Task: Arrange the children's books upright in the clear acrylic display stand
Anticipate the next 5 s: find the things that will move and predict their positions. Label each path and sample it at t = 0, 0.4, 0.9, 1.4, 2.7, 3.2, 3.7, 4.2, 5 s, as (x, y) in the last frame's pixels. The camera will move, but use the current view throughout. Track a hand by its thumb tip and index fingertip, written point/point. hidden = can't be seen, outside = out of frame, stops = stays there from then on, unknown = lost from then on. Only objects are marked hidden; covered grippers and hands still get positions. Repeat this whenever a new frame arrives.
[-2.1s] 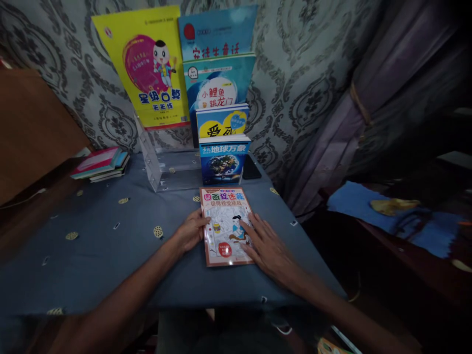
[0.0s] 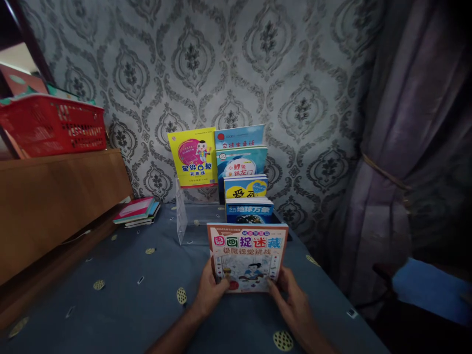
orange-bordered white picture book: (247, 259) (251, 256) (250, 263) (247, 271) (200, 258) (201, 259) (190, 240) (183, 211) (187, 173)
left hand: (234, 277)/(225, 256) (232, 276)/(224, 257) (226, 270)/(223, 256) (224, 283)/(229, 256) unknown
right hand: (267, 277)/(267, 273) (268, 277)/(270, 282) (274, 276)/(269, 281) (274, 277)/(267, 284) (227, 274)/(218, 266) (227, 274)/(219, 266) (217, 244)/(210, 241) (209, 212)/(202, 208) (207, 181)/(209, 183)

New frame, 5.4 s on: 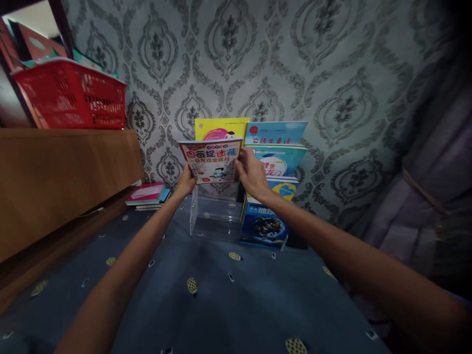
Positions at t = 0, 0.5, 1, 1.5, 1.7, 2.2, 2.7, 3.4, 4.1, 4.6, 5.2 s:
orange-bordered white picture book: (213, 161) (214, 159) (219, 172) stops
right hand: (234, 161)/(233, 153) (240, 150)/(237, 131) unknown

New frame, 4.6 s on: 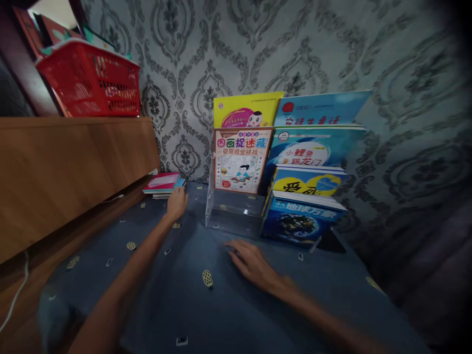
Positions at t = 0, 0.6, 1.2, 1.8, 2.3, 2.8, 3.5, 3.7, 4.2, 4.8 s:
glossy pink book: (162, 182) (164, 180) (164, 184) (169, 212) (185, 249) (244, 299) (301, 319) (321, 319) (342, 330) outside
left hand: (186, 194)/(186, 190) (174, 193)/(170, 185) (164, 195)/(167, 194) (174, 229)/(179, 226) (176, 224)/(176, 219) (204, 263)/(203, 260) (240, 271)/(239, 267) (255, 270)/(257, 265) (269, 267)/(273, 261) (275, 289)/(285, 276)
right hand: (231, 251)/(221, 247) (232, 263)/(223, 255) (232, 262)/(223, 255) (231, 261)/(221, 257) (231, 261)/(220, 256) (221, 283)/(212, 280) (262, 303)/(250, 287) (280, 299)/(268, 280) (305, 304)/(290, 282) (312, 311)/(306, 290)

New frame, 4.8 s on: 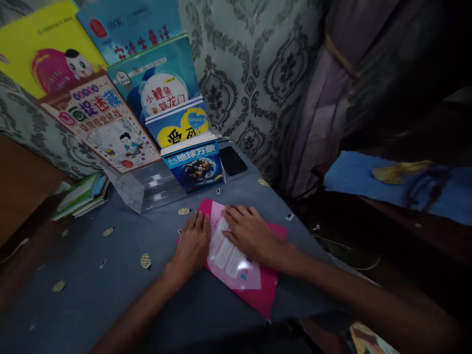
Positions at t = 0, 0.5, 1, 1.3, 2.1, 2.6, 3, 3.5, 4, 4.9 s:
glossy pink book: (237, 254) (214, 254) (223, 248) (225, 244) (224, 244) (225, 245) (226, 246) (222, 246) (221, 244) (226, 243)
left hand: (201, 231)/(207, 215) (203, 229)/(212, 215) (208, 226)/(211, 213) (209, 227)/(211, 214) (191, 229)/(193, 219) (191, 229)/(193, 217) (192, 227)/(193, 217) (234, 223)/(239, 209) (255, 279)/(270, 268) (194, 215)/(200, 210)
right hand: (223, 230)/(220, 216) (228, 236)/(224, 228) (234, 224)/(223, 215) (235, 222)/(225, 214) (194, 224)/(179, 213) (207, 217)/(201, 204) (229, 198)/(220, 191) (229, 197)/(220, 190) (227, 201)/(219, 191) (225, 211)/(217, 197)

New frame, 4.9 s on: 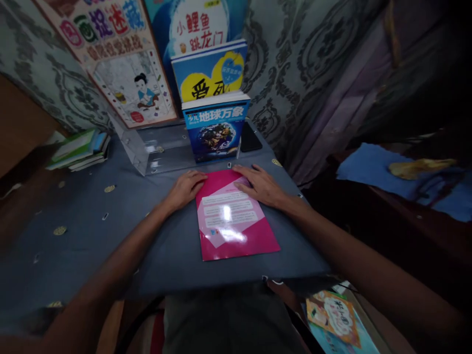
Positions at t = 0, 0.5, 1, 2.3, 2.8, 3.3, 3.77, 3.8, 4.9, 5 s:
left hand: (204, 183)/(210, 180) (202, 183)/(209, 180) (208, 188)/(209, 180) (219, 194)/(211, 177) (214, 194)/(211, 178) (212, 193)/(209, 179) (211, 193)/(213, 182) (211, 193)/(213, 182) (203, 222)/(218, 210) (205, 225)/(219, 212)
right hand: (236, 183)/(229, 169) (209, 213)/(193, 211) (211, 271)/(185, 259) (241, 188)/(231, 177) (238, 181)/(230, 173) stops

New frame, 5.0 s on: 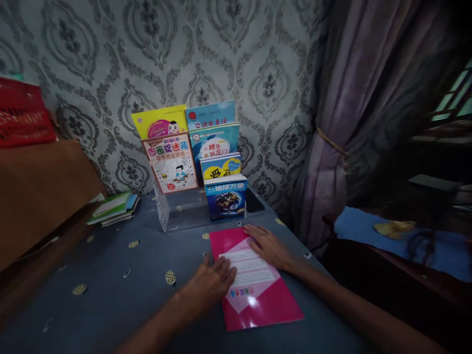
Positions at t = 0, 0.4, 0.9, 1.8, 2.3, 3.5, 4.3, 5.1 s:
glossy pink book: (249, 274) (252, 274) (249, 274) (250, 272) (252, 289) (249, 277) (243, 279) (238, 280)
left hand: (225, 284)/(237, 271) (238, 283)/(247, 271) (228, 286)/(247, 274) (225, 292)/(248, 278) (225, 316)/(251, 294) (236, 298)/(241, 278) (246, 264)/(239, 264) (263, 245)/(255, 252)
right hand: (250, 240)/(241, 232) (250, 240)/(241, 232) (250, 242)/(241, 233) (293, 344)/(269, 287) (304, 335)/(282, 318) (254, 286)/(246, 281) (257, 229)/(249, 224) (265, 221)/(257, 218)

